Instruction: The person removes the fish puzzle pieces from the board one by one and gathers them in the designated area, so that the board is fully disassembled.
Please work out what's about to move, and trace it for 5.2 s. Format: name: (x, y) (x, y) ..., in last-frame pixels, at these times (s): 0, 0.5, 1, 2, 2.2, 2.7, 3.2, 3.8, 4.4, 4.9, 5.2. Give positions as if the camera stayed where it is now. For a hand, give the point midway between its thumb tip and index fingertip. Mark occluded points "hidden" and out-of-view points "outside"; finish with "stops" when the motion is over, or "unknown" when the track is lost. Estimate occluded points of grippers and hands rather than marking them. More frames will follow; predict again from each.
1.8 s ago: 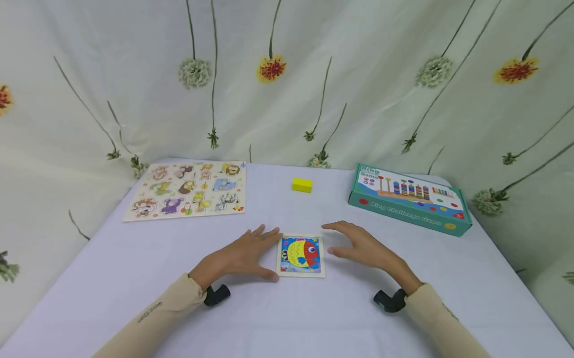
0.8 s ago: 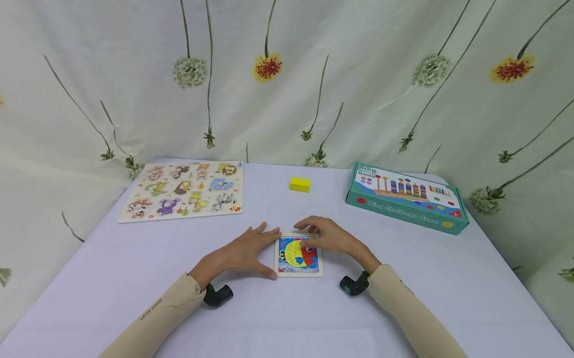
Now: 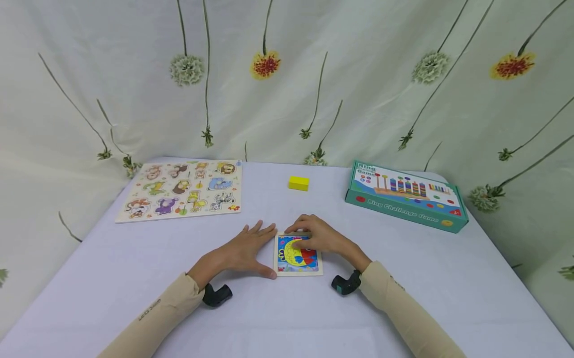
right hand: (277, 239) (272, 238) (272, 238) (272, 241) (272, 240) (272, 241) (274, 240) (274, 238) (272, 235) (274, 230) (282, 227)

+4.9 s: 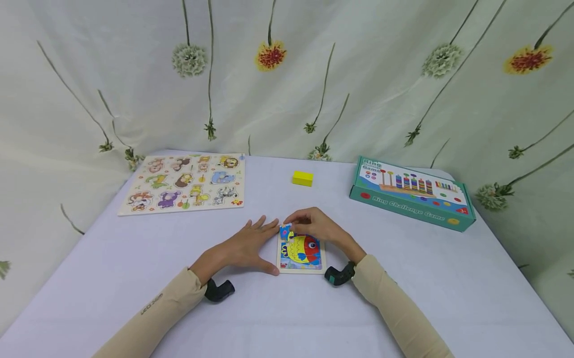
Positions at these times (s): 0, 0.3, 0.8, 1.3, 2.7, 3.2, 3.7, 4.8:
blue jigsaw piece with yellow tip: (286, 231) (295, 229) (326, 232) (343, 237) stops
right hand: (277, 225) (285, 222) (317, 226) (334, 231) (336, 232) (337, 232) (336, 232) (327, 226)

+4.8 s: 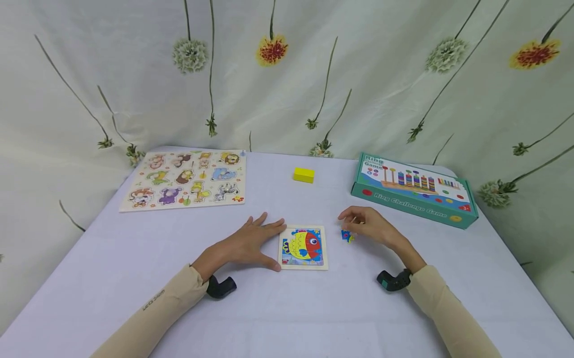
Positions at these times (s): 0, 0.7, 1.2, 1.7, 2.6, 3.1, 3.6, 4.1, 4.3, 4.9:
right hand: (329, 223) (299, 226) (287, 230) (287, 233) (287, 235) (287, 236) (290, 233) stops

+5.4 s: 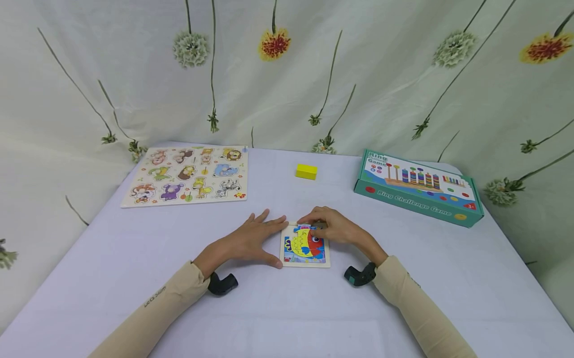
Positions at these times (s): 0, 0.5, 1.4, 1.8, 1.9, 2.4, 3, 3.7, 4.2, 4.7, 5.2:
yellow, red and blue jigsaw piece: (303, 230) (303, 229) (302, 223) (318, 216) (324, 217) (354, 219) (372, 226) (369, 231) stops
right hand: (293, 227) (294, 227) (297, 220) (311, 214) (317, 215) (347, 218) (366, 224) stops

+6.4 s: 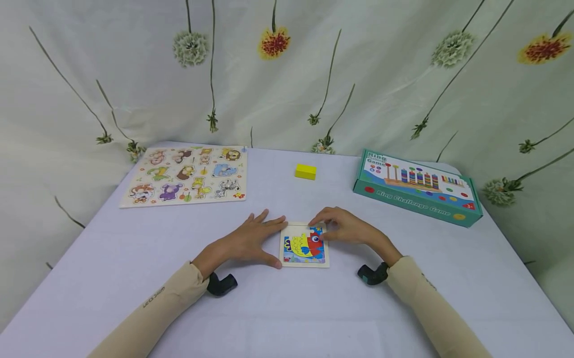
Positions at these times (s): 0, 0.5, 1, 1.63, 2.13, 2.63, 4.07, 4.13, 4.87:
blue and red jigsaw piece: (317, 232) (317, 232) (318, 231) (317, 230) (316, 229) (315, 230) (348, 221) (353, 221) (396, 230)
right hand: (303, 232) (302, 235) (302, 237) (301, 232) (302, 232) (302, 231) (338, 222) (343, 222) (386, 228)

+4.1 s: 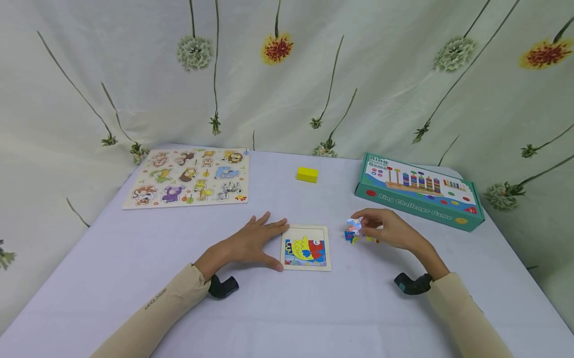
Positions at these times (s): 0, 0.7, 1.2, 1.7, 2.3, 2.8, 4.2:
blue and red jigsaw piece: (354, 225) (397, 234) (403, 239) (398, 238) (394, 238) (394, 238) hidden
right hand: (344, 225) (387, 232) (393, 237) (388, 237) (385, 237) (383, 236) (349, 217)

